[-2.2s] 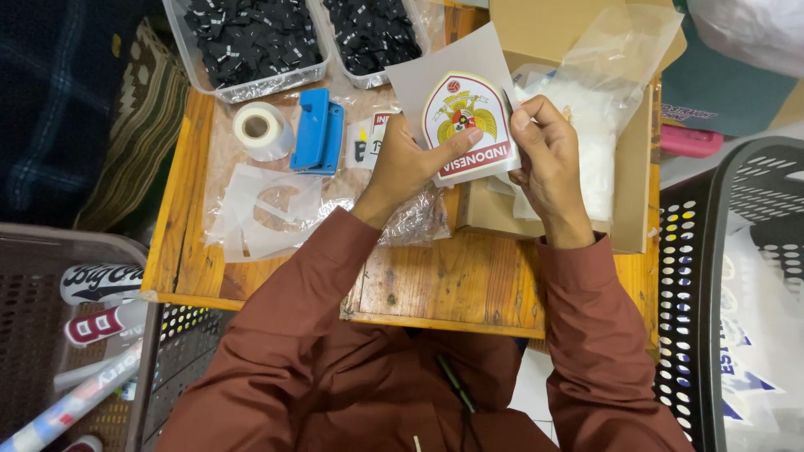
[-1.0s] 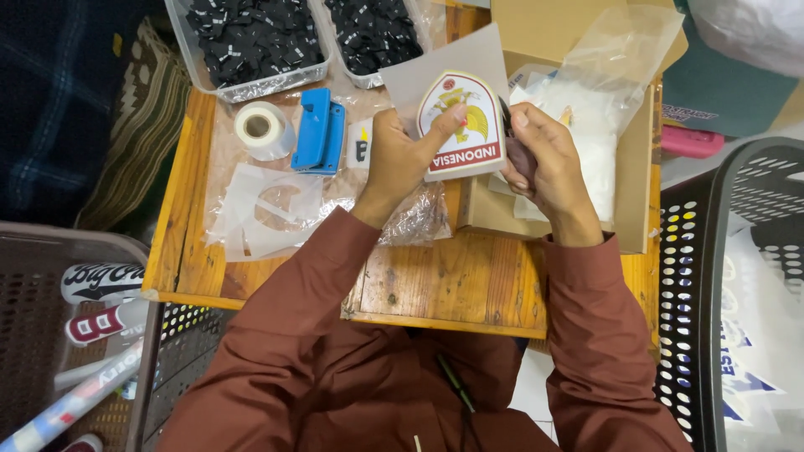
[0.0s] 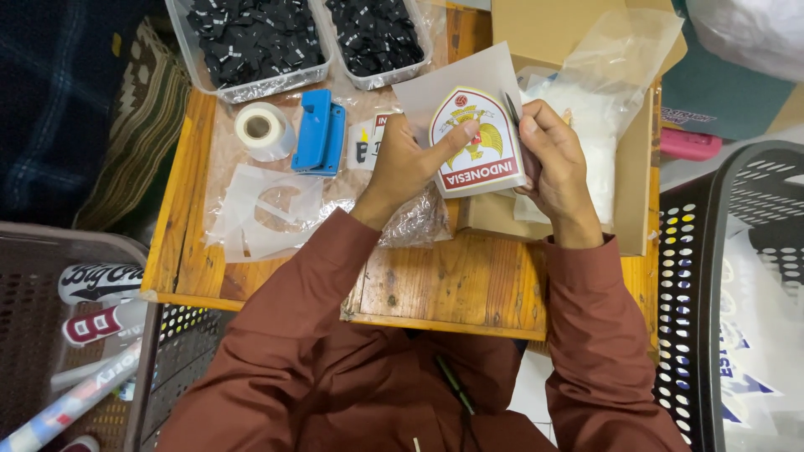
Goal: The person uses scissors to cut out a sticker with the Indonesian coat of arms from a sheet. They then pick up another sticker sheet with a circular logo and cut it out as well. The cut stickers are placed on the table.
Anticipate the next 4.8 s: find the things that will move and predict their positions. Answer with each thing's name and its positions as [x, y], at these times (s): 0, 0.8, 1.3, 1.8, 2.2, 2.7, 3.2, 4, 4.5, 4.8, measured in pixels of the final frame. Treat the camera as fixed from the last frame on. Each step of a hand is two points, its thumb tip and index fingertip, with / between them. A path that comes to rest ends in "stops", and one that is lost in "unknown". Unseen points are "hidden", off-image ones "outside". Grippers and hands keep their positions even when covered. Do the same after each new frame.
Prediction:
Indonesia coat of arms sticker sheet: [470, 132] [472, 134] [471, 134] [473, 133] [458, 119] [467, 131] stops
left hand: [481, 130]/[480, 127] [483, 132]/[481, 124] [487, 129]/[482, 124] [486, 131]/[479, 131] [472, 117]/[466, 113] [485, 129]/[470, 131] [488, 127]/[473, 128] [478, 136]/[470, 130] stops

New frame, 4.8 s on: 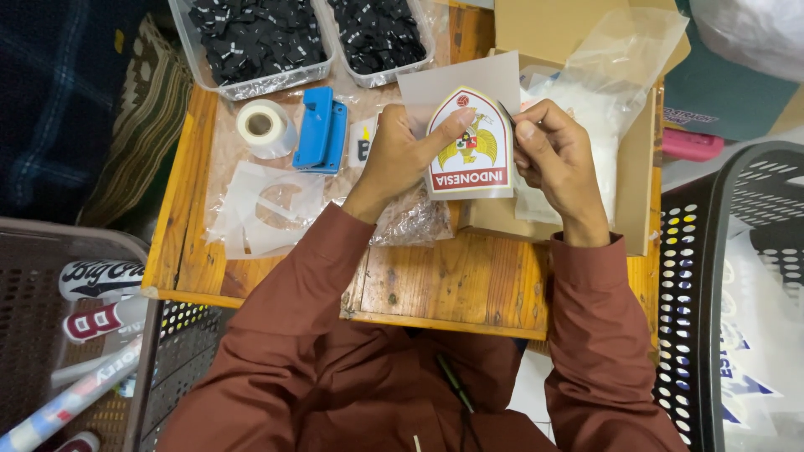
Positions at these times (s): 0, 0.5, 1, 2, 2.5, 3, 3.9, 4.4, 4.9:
Indonesia coat of arms sticker sheet: [466, 132] [465, 135] [466, 138] [468, 146] [468, 149] [469, 155] [469, 161] stops
left hand: [473, 123]/[473, 134] [473, 121]/[472, 137] [472, 125]/[472, 137] [477, 133]/[474, 150] [476, 136]/[475, 151] [480, 141]/[476, 154] [479, 144]/[477, 150] [480, 148]/[477, 154] [480, 150]/[478, 158]

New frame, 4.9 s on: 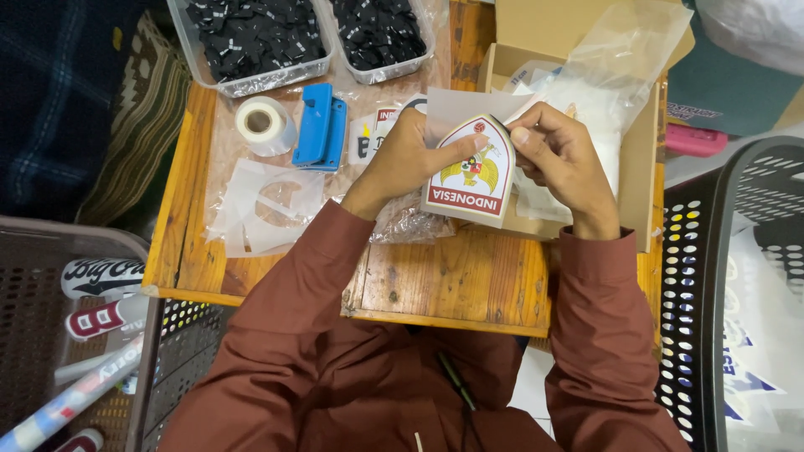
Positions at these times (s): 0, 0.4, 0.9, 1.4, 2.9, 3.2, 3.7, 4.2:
Indonesia coat of arms sticker sheet: [471, 161] [470, 162] [472, 166] [472, 171] [468, 187] [468, 191] [476, 100] [464, 94]
small snip scissors: [507, 131] [508, 131] [508, 132] [509, 140] [569, 118] [545, 132] [580, 99] [555, 111]
left hand: [481, 146]/[480, 154] [481, 147]/[477, 154] [483, 155]/[480, 160] [487, 158]/[483, 163] [485, 179]/[477, 188] [486, 191]/[472, 197] [462, 111]/[453, 81] [460, 106]/[428, 39]
right hand: [515, 130]/[505, 136] [515, 129]/[504, 136] [514, 132]/[503, 138] [515, 137]/[505, 142] [541, 132]/[536, 116] [510, 147]/[517, 139] [547, 105]/[552, 115] [527, 112]/[535, 121]

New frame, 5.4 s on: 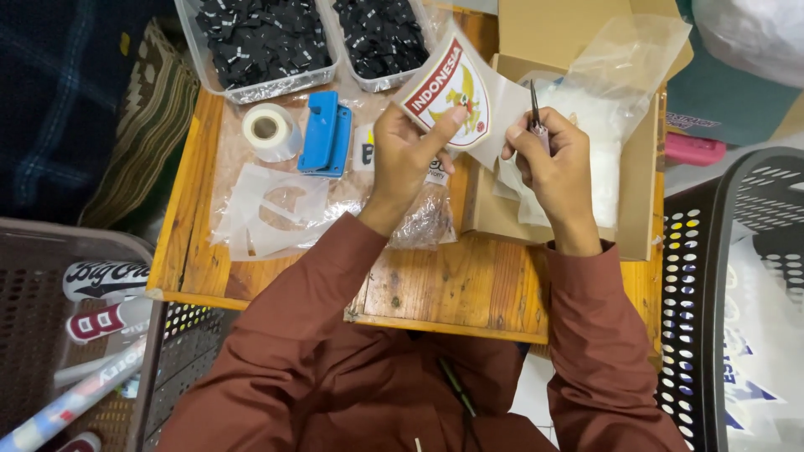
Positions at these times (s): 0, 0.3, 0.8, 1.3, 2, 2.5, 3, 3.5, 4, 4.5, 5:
Indonesia coat of arms sticker sheet: [455, 100] [452, 96] [420, 72] [438, 83] [457, 98] stops
small snip scissors: [538, 124] [535, 127] [488, 149] [495, 142] [505, 131] stops
left hand: [464, 109]/[448, 97] [474, 116]/[464, 115] [449, 91]/[434, 78] [461, 111]/[444, 100] [480, 125]/[463, 107] [478, 125]/[467, 112] [480, 128]/[466, 109] stops
right hand: [511, 131]/[513, 136] [511, 131]/[514, 136] [496, 135]/[469, 140] [504, 129]/[473, 127] [519, 125]/[488, 141] [520, 126]/[496, 150] [522, 124]/[494, 151] [521, 125]/[498, 153] [522, 124]/[494, 150] [522, 124]/[491, 128] [524, 127]/[495, 126]

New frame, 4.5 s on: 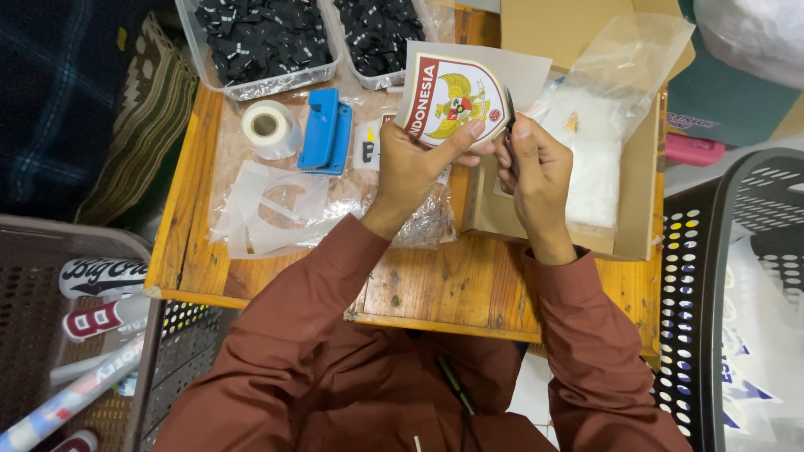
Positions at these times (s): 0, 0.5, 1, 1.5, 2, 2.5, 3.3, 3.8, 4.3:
left hand: [484, 128]/[470, 108] [485, 130]/[469, 110] [488, 135]/[475, 113] [488, 134]/[475, 116] [486, 137]/[473, 120] [489, 144]/[477, 126] [468, 111]/[461, 109] [476, 119]/[466, 116] [479, 118]/[469, 116]

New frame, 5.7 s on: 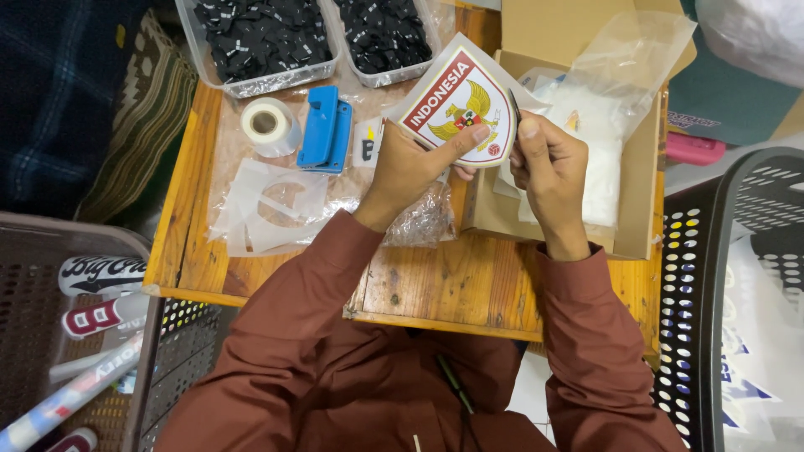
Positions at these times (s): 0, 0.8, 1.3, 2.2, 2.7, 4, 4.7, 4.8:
Indonesia coat of arms sticker sheet: [464, 110] [449, 110] [452, 115] [453, 116] [455, 120] [461, 128] [463, 133] [464, 134]
left hand: [489, 131]/[478, 122] [469, 109]/[458, 95] [482, 113]/[470, 101] [476, 122]/[467, 110] [477, 127]/[466, 117] [487, 138]/[480, 121] [487, 141]/[480, 122] [489, 145]/[482, 125]

